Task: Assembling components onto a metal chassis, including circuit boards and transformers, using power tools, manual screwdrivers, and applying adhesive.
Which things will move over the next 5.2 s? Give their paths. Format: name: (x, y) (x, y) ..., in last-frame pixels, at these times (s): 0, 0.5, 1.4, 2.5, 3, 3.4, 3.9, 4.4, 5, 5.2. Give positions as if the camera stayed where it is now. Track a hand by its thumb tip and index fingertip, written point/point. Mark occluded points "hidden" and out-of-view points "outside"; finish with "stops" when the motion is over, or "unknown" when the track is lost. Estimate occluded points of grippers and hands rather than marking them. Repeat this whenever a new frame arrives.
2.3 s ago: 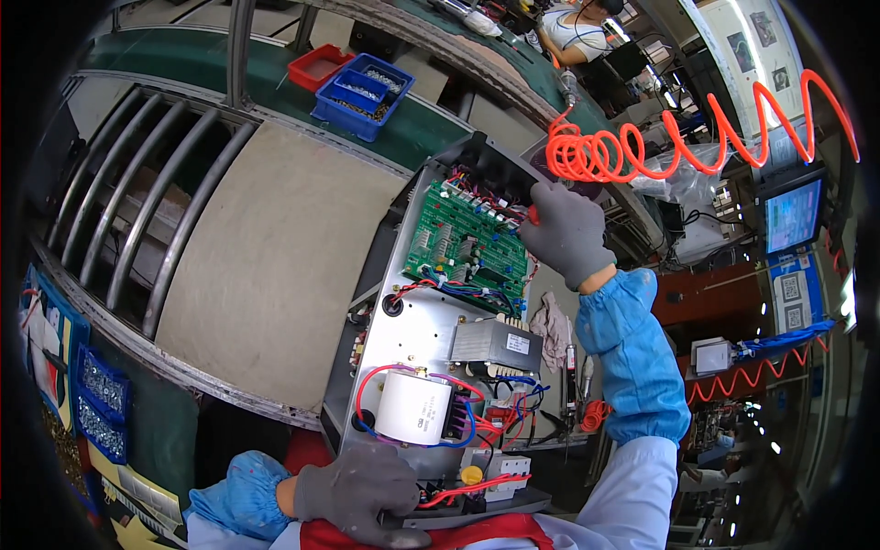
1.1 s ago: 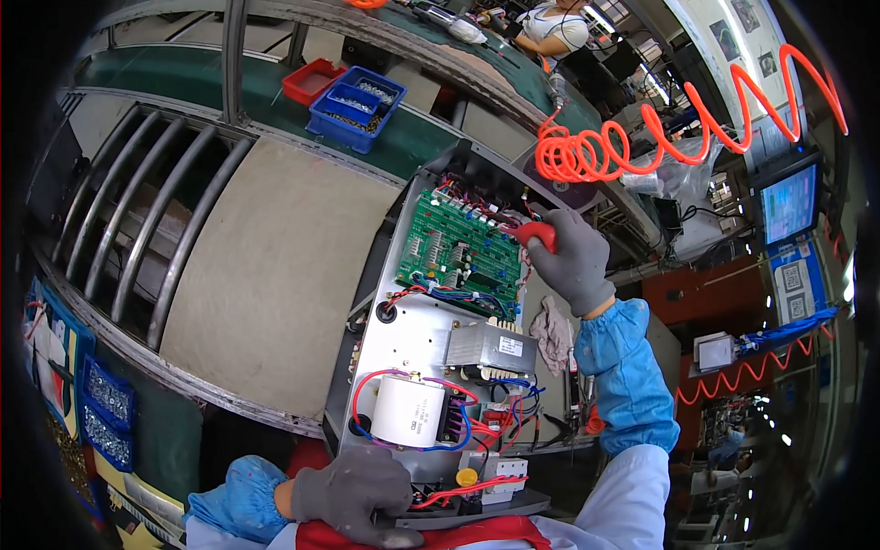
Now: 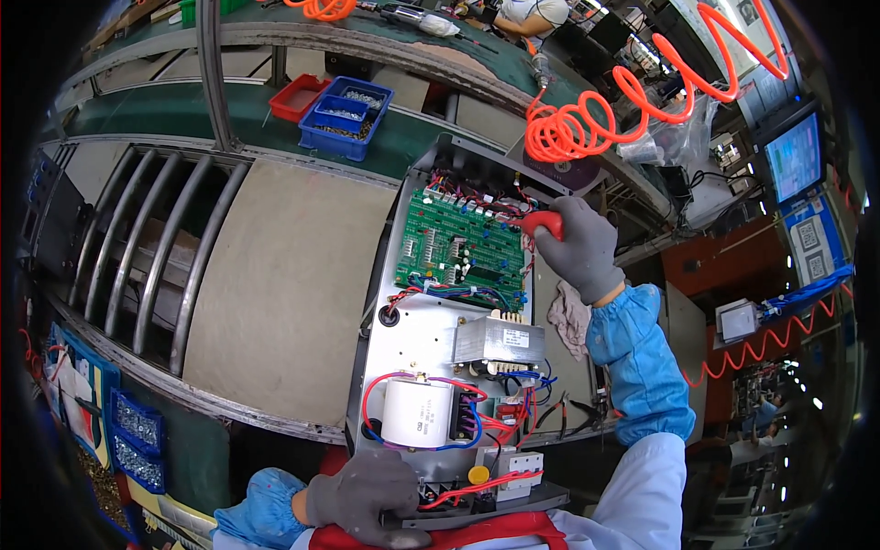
red squeeze glue bottle: (545, 224) (526, 216) (532, 221) (508, 216) (484, 213) (491, 212) (486, 211) (480, 211) stops
right hand: (541, 227)/(551, 205) (523, 221)/(535, 200) (530, 228)/(545, 205) (507, 221)/(517, 203) (486, 218)/(496, 208) (489, 217)/(501, 203) (488, 216)/(496, 202) (481, 217)/(490, 199) stops

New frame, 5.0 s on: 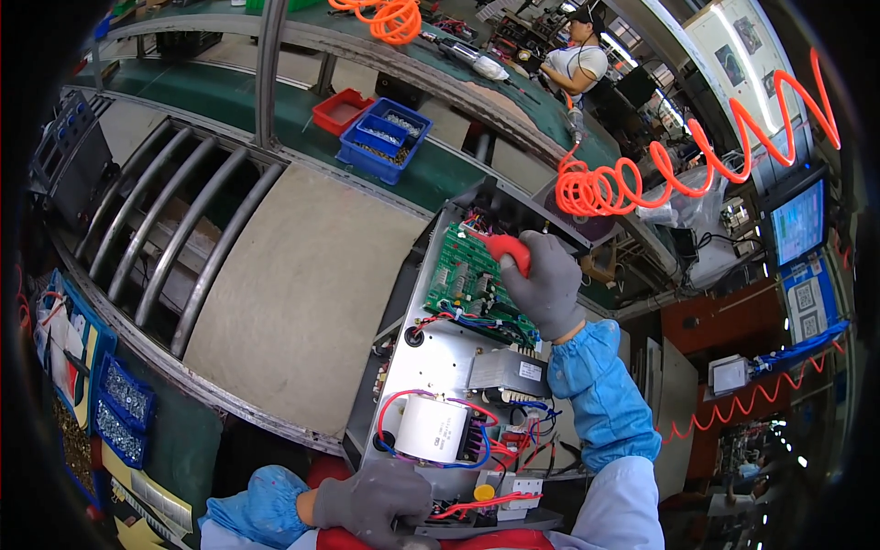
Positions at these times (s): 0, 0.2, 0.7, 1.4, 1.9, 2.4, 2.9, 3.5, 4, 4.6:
red squeeze glue bottle: (509, 250) (511, 252) (494, 241) (417, 355) (395, 368) (399, 375) stops
right hand: (509, 257)/(520, 238) (512, 259)/(522, 240) (495, 249)/(505, 228) (428, 387)/(435, 353) (518, 243)/(516, 234) (504, 244)/(508, 239) (497, 243)/(506, 238) (508, 248)/(519, 242) (514, 247)/(512, 246) (510, 253)/(516, 242)

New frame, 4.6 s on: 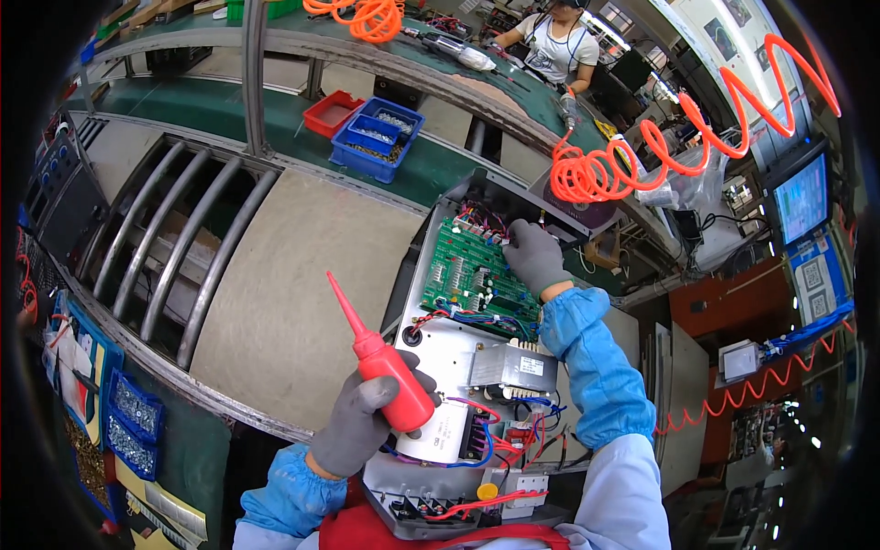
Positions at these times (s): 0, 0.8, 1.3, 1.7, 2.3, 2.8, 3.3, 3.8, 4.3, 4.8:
red squeeze glue bottle: (393, 382) (393, 384) (395, 384) (394, 383) (394, 382) (393, 382) (389, 382) (388, 386) (395, 376) (414, 370)
left hand: (389, 378)/(410, 359) (395, 384)/(412, 361) (392, 379)/(412, 361) (392, 379)/(414, 360) (394, 379)/(414, 361) (393, 382)/(411, 361) (387, 384)/(403, 361) (386, 386)/(403, 364) (398, 385)/(413, 357) (426, 381)/(439, 357)
right hand: (509, 245)/(514, 233) (515, 243)/(517, 235) (520, 243)/(522, 238) (513, 239)/(517, 236) (511, 238)/(512, 232) (511, 243)/(513, 237) (514, 246)/(510, 236) (495, 238)/(494, 231) (505, 236)/(502, 227) (508, 229)/(514, 227)

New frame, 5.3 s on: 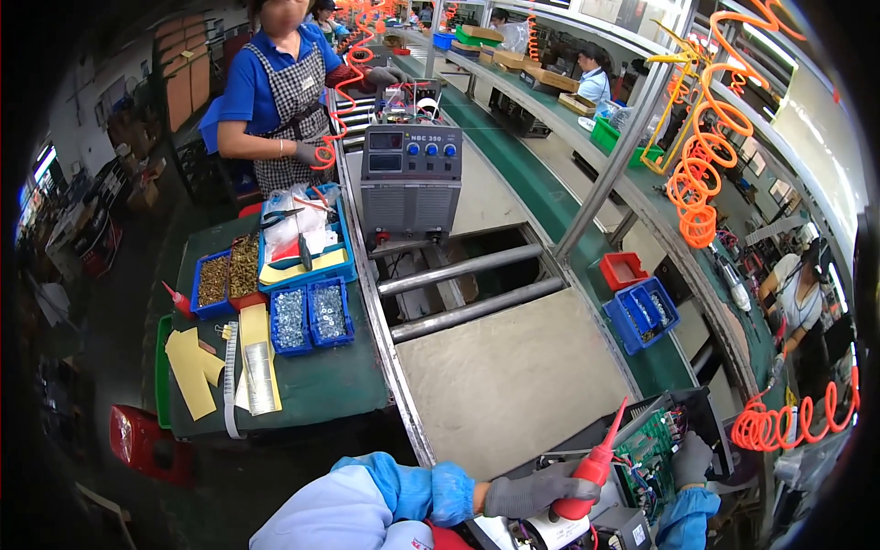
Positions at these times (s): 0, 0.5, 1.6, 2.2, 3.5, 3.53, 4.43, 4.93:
left hand: (597, 489)/(599, 488) (597, 485)/(599, 483) (583, 495)/(586, 484) (583, 492)/(586, 480) (583, 495)/(589, 485) (583, 497)/(589, 486) (580, 502)/(593, 490) (587, 503)/(593, 494)

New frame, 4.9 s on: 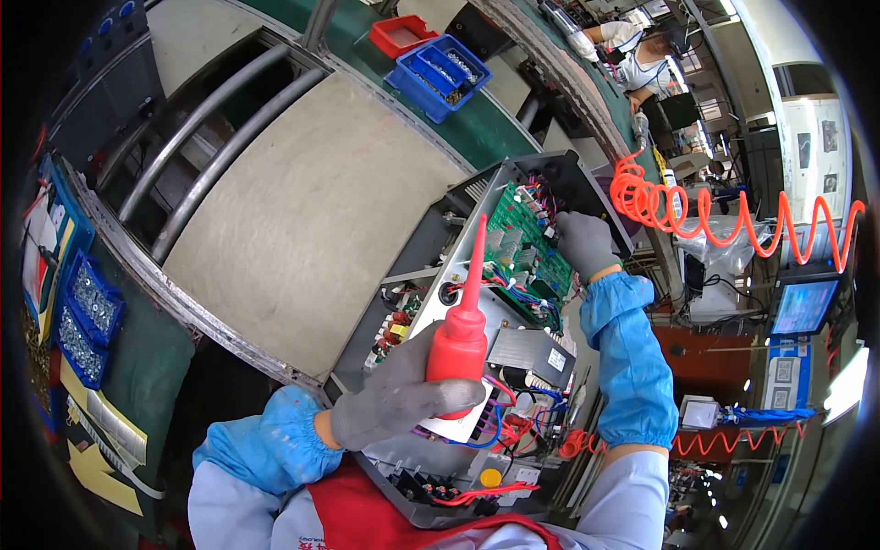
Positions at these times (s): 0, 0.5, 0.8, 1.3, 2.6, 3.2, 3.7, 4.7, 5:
red squeeze glue bottle: (457, 357) (456, 357) (445, 357) (447, 354) (452, 355) (448, 354) (445, 356) (438, 334) (552, 358)
left hand: (477, 388)/(476, 357) (474, 387)/(474, 347) (469, 387)/(464, 339) (469, 384)/(465, 337) (469, 385)/(471, 342) (467, 384)/(468, 339) (467, 386)/(467, 342) (468, 352)/(458, 309) (583, 383)/(567, 314)
right hand: (563, 230)/(563, 227) (559, 230)/(558, 225) (559, 227)/(557, 219) (558, 215)/(553, 216) (556, 216)/(556, 213) (551, 218)/(555, 213) (551, 219)/(554, 213) (554, 282)/(555, 260) (523, 412)/(562, 327)

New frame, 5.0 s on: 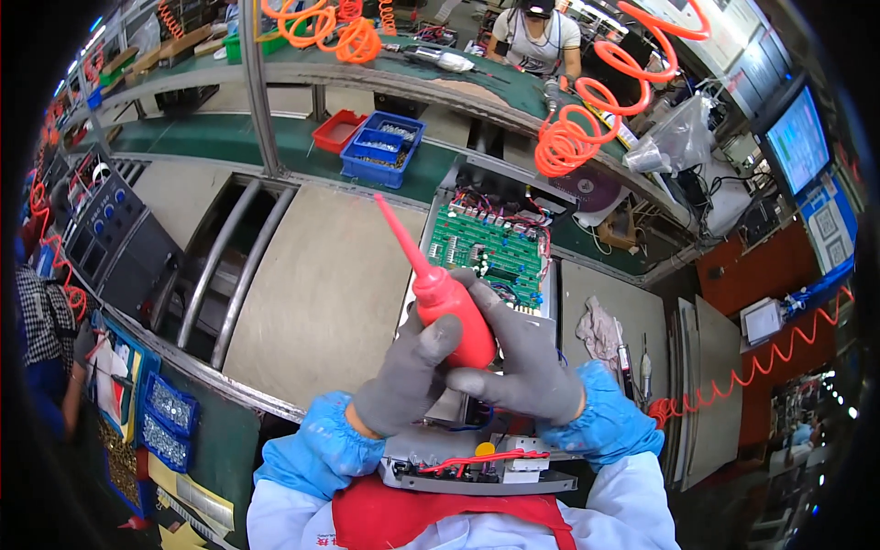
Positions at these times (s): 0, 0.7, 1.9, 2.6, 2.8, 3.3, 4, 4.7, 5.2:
red squeeze glue bottle: (452, 318) (547, 256) (535, 253) (537, 252) (529, 253) (524, 249) (526, 250) (609, 442) (628, 409)
left hand: (446, 321)/(468, 282) (487, 394)/(490, 362) (487, 395)/(490, 365) (487, 394)/(491, 366) (486, 394)/(490, 365) (486, 395)/(491, 365) (485, 394)/(490, 366) (446, 160)/(443, 126) (434, 163)/(447, 153)
right hand: (456, 373)/(464, 293) (545, 272)/(562, 243) (536, 266)/(548, 246) (537, 262)/(547, 242) (531, 265)/(542, 242) (525, 260)/(537, 239) (528, 262)/(539, 240) (619, 457)/(618, 436) (637, 425)/(638, 416)

